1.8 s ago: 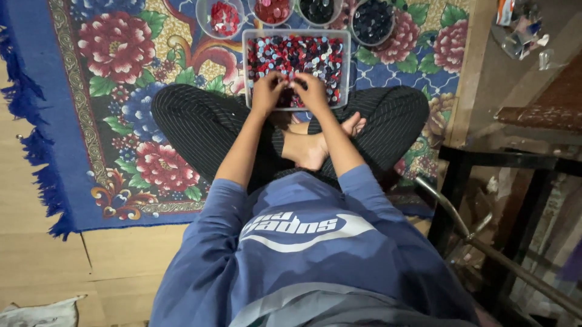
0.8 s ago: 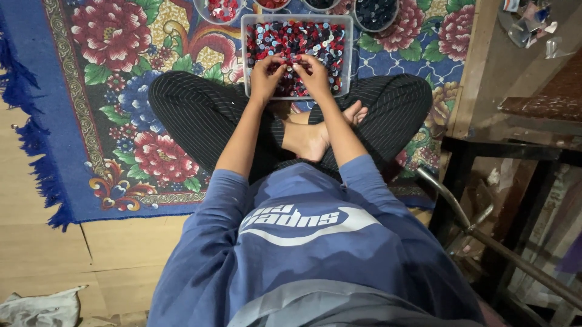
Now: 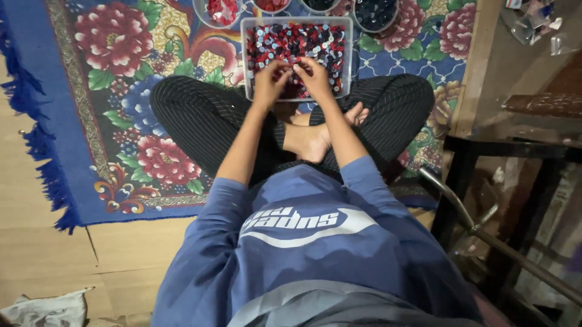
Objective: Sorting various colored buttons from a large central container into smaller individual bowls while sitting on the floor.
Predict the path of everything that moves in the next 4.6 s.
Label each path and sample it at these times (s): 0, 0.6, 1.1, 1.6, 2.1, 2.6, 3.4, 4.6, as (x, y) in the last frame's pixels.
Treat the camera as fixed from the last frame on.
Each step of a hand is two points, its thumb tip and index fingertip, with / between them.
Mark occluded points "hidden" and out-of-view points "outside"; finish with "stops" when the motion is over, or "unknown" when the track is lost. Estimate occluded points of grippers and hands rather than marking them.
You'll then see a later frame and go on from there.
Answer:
left hand: (289, 76)/(290, 65) (288, 72)/(287, 65) (287, 72)/(285, 68) (285, 72)/(284, 65) (287, 72)/(287, 67) (289, 73)/(288, 66) (239, 14)/(230, 3) (253, 29)/(248, 24)
right hand: (296, 70)/(298, 59) (295, 71)/(294, 64) (295, 73)/(290, 65) (292, 75)/(292, 63) (297, 69)/(294, 75) (296, 72)/(293, 65) (300, 69)/(300, 58) (296, 71)/(295, 66)

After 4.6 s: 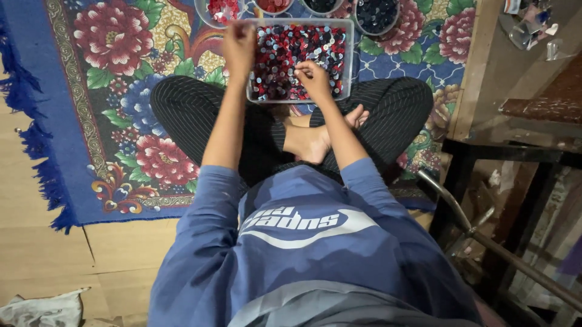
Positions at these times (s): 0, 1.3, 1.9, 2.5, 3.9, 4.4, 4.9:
left hand: (254, 28)/(249, 24) (273, 57)/(264, 36) (283, 65)/(281, 58) (286, 63)/(284, 57) (271, 61)/(268, 52) (286, 75)/(287, 70) (286, 75)/(287, 68)
right hand: (296, 71)/(295, 66) (314, 68)/(316, 47) (309, 70)/(309, 60) (305, 70)/(304, 62) (295, 61)/(296, 60) (289, 74)/(288, 70) (291, 75)/(295, 64)

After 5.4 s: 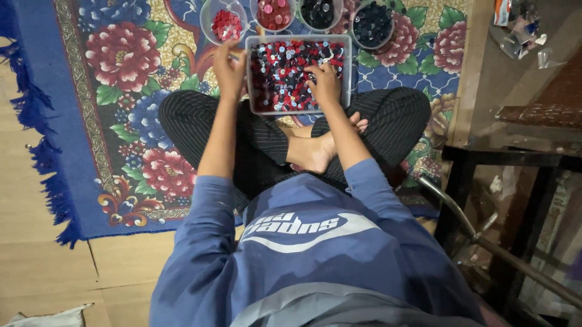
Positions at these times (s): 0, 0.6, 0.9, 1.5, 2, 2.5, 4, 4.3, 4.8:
small red button: hidden hidden hidden hidden hidden (295, 88) (289, 82) (281, 74) hidden
left hand: (245, 53)/(240, 41) (297, 89)/(295, 78) (296, 87)/(295, 79) (275, 61)/(276, 57) (278, 75)/(273, 67) (287, 87)/(287, 81) (289, 85)/(287, 81) (283, 77)/(281, 73) (261, 54)/(257, 39)
right hand: (310, 83)/(307, 71) (301, 77)/(302, 74) (298, 82)/(296, 78) (304, 78)/(300, 69) (297, 97)/(295, 86) (294, 92)/(294, 87) (290, 87)/(291, 74) (294, 81)/(297, 68) (300, 76)/(297, 69)

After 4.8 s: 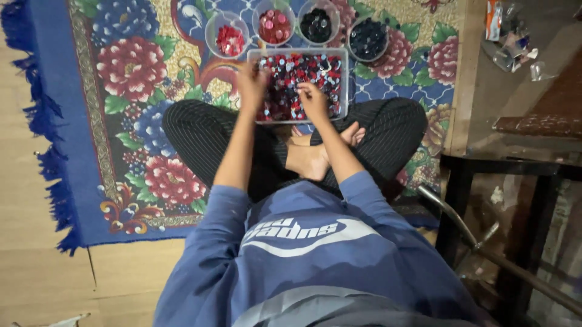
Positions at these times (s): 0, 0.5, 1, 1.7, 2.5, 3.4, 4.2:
left hand: (264, 72)/(261, 57) (287, 107)/(272, 76) (295, 111)/(281, 82) (285, 89)/(283, 79) (292, 90)/(286, 84) (281, 88)/(280, 86) (291, 87)/(290, 82)
right hand: (301, 92)/(299, 85) (314, 92)/(325, 78) (296, 105)/(307, 98) (310, 88)/(306, 82) (304, 91)/(302, 86) (290, 84)/(289, 73) (299, 86)/(298, 79)

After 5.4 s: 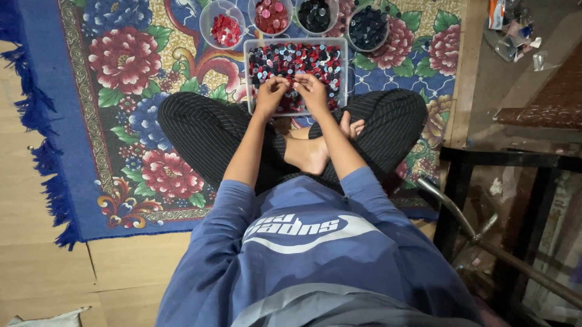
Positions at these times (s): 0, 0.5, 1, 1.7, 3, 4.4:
left hand: (290, 84)/(289, 80) (288, 85)/(287, 82) (288, 88)/(286, 84) (233, 38)/(230, 38) (291, 89)/(285, 87) (286, 94)/(283, 84)

